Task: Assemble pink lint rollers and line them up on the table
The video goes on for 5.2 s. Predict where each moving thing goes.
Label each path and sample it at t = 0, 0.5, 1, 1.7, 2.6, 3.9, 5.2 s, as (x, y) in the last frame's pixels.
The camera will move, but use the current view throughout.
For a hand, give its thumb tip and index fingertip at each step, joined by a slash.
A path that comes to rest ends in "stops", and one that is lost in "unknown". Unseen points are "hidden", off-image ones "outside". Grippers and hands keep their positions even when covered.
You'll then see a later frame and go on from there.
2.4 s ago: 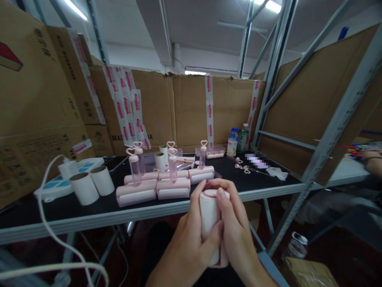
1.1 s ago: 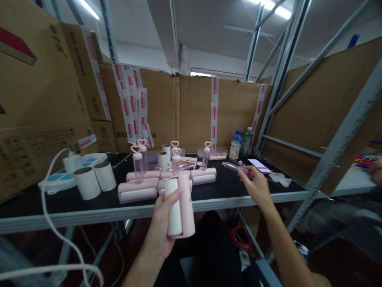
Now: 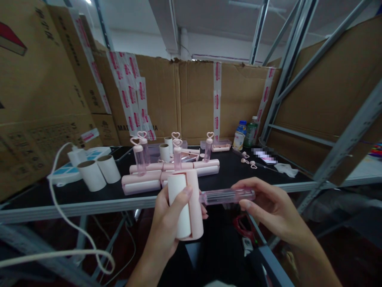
pink lint roller head with white roll: (185, 205) (192, 217) (194, 217) (196, 216) (203, 222) (189, 234) (183, 284)
clear pink handle tube: (227, 195) (239, 206) (239, 208) (241, 213) (203, 183) (217, 204) (218, 231)
pink heart-shaped end cap: hidden hidden hidden hidden (253, 163) (239, 193) (239, 225)
left hand: (196, 186)/(193, 189) (207, 195)/(209, 199) (209, 195)/(208, 199) (206, 193)/(214, 200) (212, 196)/(210, 188) (218, 212)/(220, 193) (234, 245)/(222, 251)
right hand: (239, 202)/(234, 191) (242, 212)/(236, 201) (247, 215)/(237, 199) (242, 225)/(236, 209) (252, 162)/(253, 161) (238, 188)/(235, 189) (237, 218)/(239, 228)

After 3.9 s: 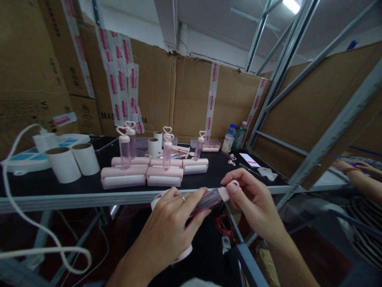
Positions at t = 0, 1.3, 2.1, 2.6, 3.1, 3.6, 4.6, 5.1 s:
pink lint roller head with white roll: (173, 231) (163, 284) (181, 227) (179, 217) (171, 211) (172, 197) (195, 196) (202, 203)
clear pink handle tube: (204, 202) (203, 228) (183, 191) (175, 187) (151, 178) (130, 180) (157, 190) (170, 188)
pink heart-shaped end cap: (227, 191) (225, 222) (191, 175) (173, 166) (131, 152) (99, 174) (119, 183) (138, 175)
translucent pink roller cover: hidden hidden (200, 143) (206, 155) (213, 170) (223, 192) (213, 202) (206, 213)
left hand: (205, 210)/(208, 191) (217, 242)/(205, 248) (187, 194)/(190, 193) (184, 191)/(179, 191) (161, 177)/(159, 177) (136, 173)/(142, 177) (157, 182)/(162, 184) (172, 186)/(176, 187)
right hand: (227, 186)/(223, 188) (223, 215)/(224, 225) (208, 132)/(209, 134) unknown

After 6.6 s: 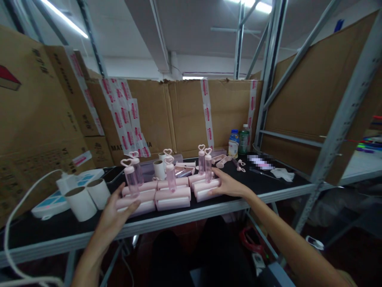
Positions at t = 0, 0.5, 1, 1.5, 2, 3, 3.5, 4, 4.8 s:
pink lint roller head with white roll: (207, 190) (215, 190) (225, 187) (232, 183) stops
clear pink handle tube: (208, 169) (216, 172) (225, 168) (233, 164) stops
pink heart-shaped end cap: (208, 154) (217, 156) (226, 152) (234, 151) stops
translucent pink roller cover: (208, 194) (216, 194) (226, 190) (232, 187) stops
pink lint roller with heart handle: (136, 203) (150, 199) (163, 198) (175, 196) stops
pink lint roller with heart handle: (140, 188) (152, 185) (166, 184) (175, 183) stops
pink lint roller with heart handle: (173, 199) (185, 196) (197, 194) (207, 191) stops
pink lint roller with heart handle: (173, 183) (184, 182) (196, 180) (203, 178) stops
pink lint roller with heart handle: (201, 179) (211, 179) (221, 176) (227, 173) stops
left hand: (137, 196)/(125, 183) (156, 201)/(144, 187) (168, 200)/(159, 185) (179, 198)/(168, 182) (146, 183)/(151, 176) (171, 168)/(164, 157) unknown
right hand: (209, 195)/(206, 169) (215, 196)/(214, 174) (226, 190)/(223, 170) (233, 186)/(229, 168) (237, 181)/(234, 164) (232, 165)/(236, 150) (222, 153)/(225, 157) (224, 156)/(227, 153) (235, 163)/(243, 152)

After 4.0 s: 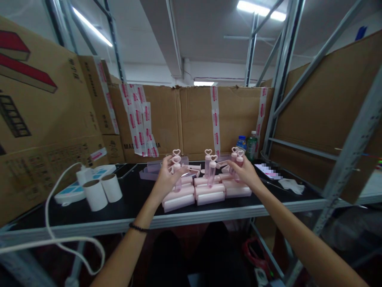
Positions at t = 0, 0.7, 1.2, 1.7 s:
white adhesive paper roll: (165, 169) (165, 169) (165, 167) (133, 178)
left hand: (185, 166)/(176, 156) (158, 177)/(156, 171) (166, 158)/(163, 158) (142, 169)/(133, 166)
right hand: (229, 161)/(232, 158) (240, 168)/(248, 158) (268, 161)/(267, 156) (258, 166)/(261, 159)

